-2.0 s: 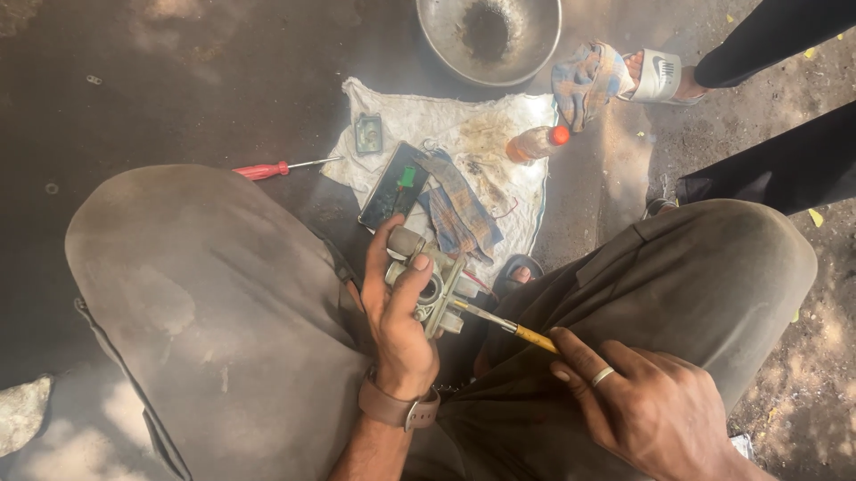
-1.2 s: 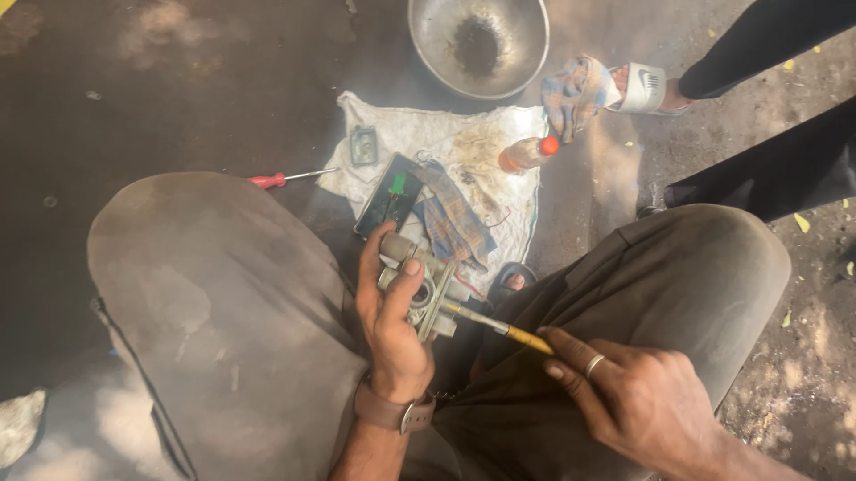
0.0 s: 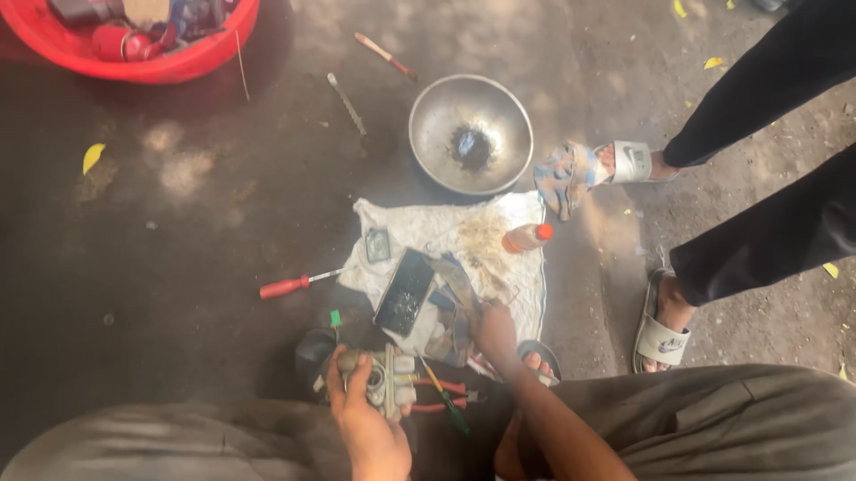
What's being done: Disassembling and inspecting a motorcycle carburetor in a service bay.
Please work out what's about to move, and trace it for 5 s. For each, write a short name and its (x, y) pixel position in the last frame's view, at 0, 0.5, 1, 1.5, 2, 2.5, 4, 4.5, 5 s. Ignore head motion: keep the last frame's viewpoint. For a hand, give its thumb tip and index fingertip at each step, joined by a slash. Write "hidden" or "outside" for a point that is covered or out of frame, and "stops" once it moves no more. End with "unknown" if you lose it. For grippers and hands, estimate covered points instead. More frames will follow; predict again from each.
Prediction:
metal carburetor body with green connector: (383, 379) (402, 378) (404, 409) (265, 456) (351, 414) hidden (408, 413) (411, 413) (418, 410)
blue and tan checked rag: (455, 307) (498, 386) (487, 389) (492, 380) (489, 371) (485, 362) stops
metal carburetor float bowl: (377, 244) (377, 244) (377, 244) (377, 244) (385, 252) (404, 230) hidden hidden hidden
left hand: (360, 360)/(343, 341) (373, 361)/(386, 338) (364, 376)/(418, 325) (209, 463)/(250, 379) (304, 424)/(319, 380) unknown
right hand: (466, 311)/(479, 302) (544, 321)/(515, 355) (498, 427)/(508, 405) (460, 335)/(469, 308) (396, 250)/(411, 246) (444, 233)/(444, 234) unknown

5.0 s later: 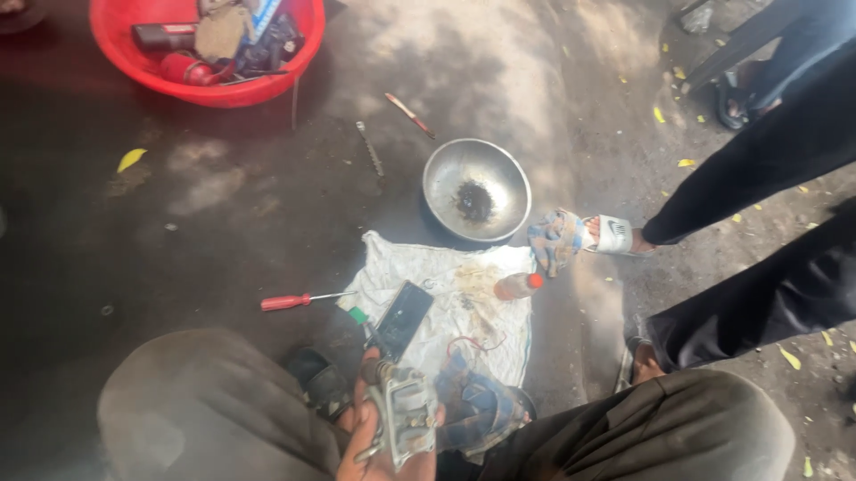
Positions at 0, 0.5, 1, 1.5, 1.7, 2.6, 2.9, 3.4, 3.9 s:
metal carburetor body with green connector: (403, 413) (431, 395) (433, 393) (435, 396) (439, 395) (479, 419) (499, 417) (498, 412) (457, 431)
metal carburetor float bowl: hidden (484, 408) (466, 418) (455, 424) (453, 419) (471, 448) (518, 443) (548, 421) (498, 434)
left hand: (365, 403)/(373, 352) (410, 406)/(385, 341) (418, 407)/(388, 342) (419, 420)/(392, 341) (427, 419)/(393, 343) (435, 419)/(457, 352) (454, 413)/(490, 360) (446, 430)/(490, 404) unknown

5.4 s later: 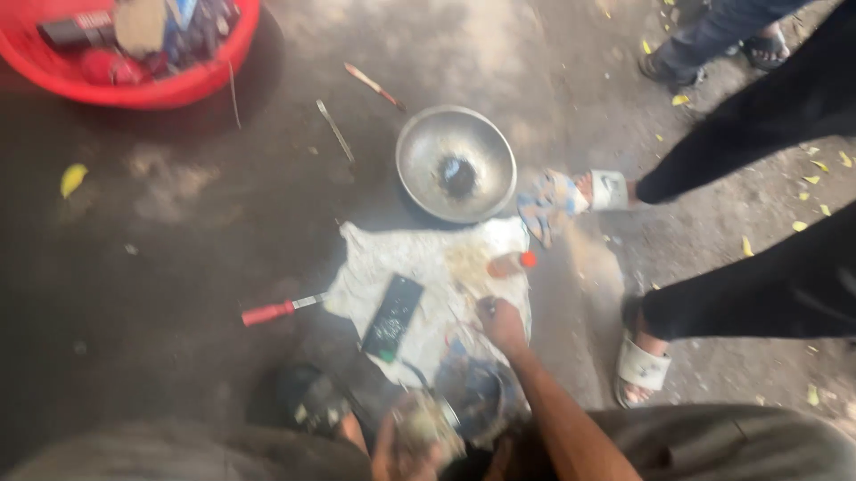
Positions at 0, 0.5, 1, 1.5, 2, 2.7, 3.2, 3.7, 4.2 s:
metal carburetor body with green connector: (423, 424) (431, 425) (439, 426) (447, 427) (442, 436) (451, 447) (449, 444) (451, 444) (458, 445)
metal carburetor float bowl: (421, 430) (429, 431) (438, 432) (446, 433) (439, 446) (455, 458) (453, 456) (456, 456) (462, 456)
small screw: hidden hidden hidden (511, 378) (476, 433) stops
right hand: (477, 308)/(479, 303) (465, 298)/(468, 290) (486, 298)/(485, 293) (522, 383)/(516, 372) (497, 434)/(484, 412) (490, 450)/(481, 441) (488, 450)/(484, 441) (486, 445)/(485, 436) (485, 442)/(481, 435)

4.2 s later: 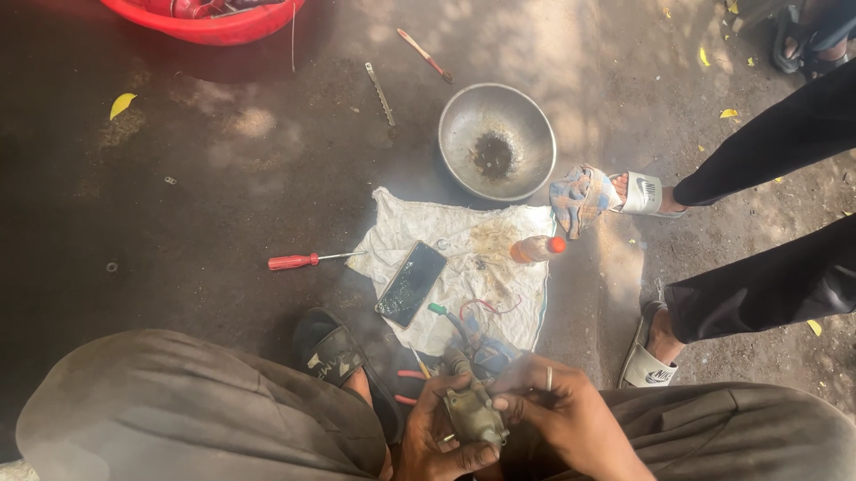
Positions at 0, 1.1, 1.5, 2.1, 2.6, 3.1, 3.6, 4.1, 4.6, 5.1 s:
metal carburetor body with green connector: (472, 406) (457, 385) (446, 393) (426, 369) (445, 367) (446, 370) (450, 369) (447, 368) (447, 365) (440, 368)
metal carburetor float bowl: (475, 417) (459, 395) (449, 401) (427, 373) (446, 372) (449, 376) (453, 374) (450, 375) (449, 372) (441, 373)
left hand: (490, 454)/(469, 383) (480, 423)/(453, 362) (460, 396)/(432, 347) (428, 386)/(408, 345) (449, 393)/(423, 341) (454, 399)/(433, 345) (457, 398)/(434, 345) (457, 398)/(432, 344) (451, 395)/(431, 342) (443, 396)/(423, 344)
right hand: (500, 405)/(496, 398) (497, 302)/(499, 298) (485, 281)/(491, 280) (499, 275)/(504, 273) (501, 436)/(493, 430) (489, 426)/(484, 419) (494, 424)/(487, 418) (491, 421)/(491, 410) (485, 424)/(483, 412) (455, 422)/(464, 412)

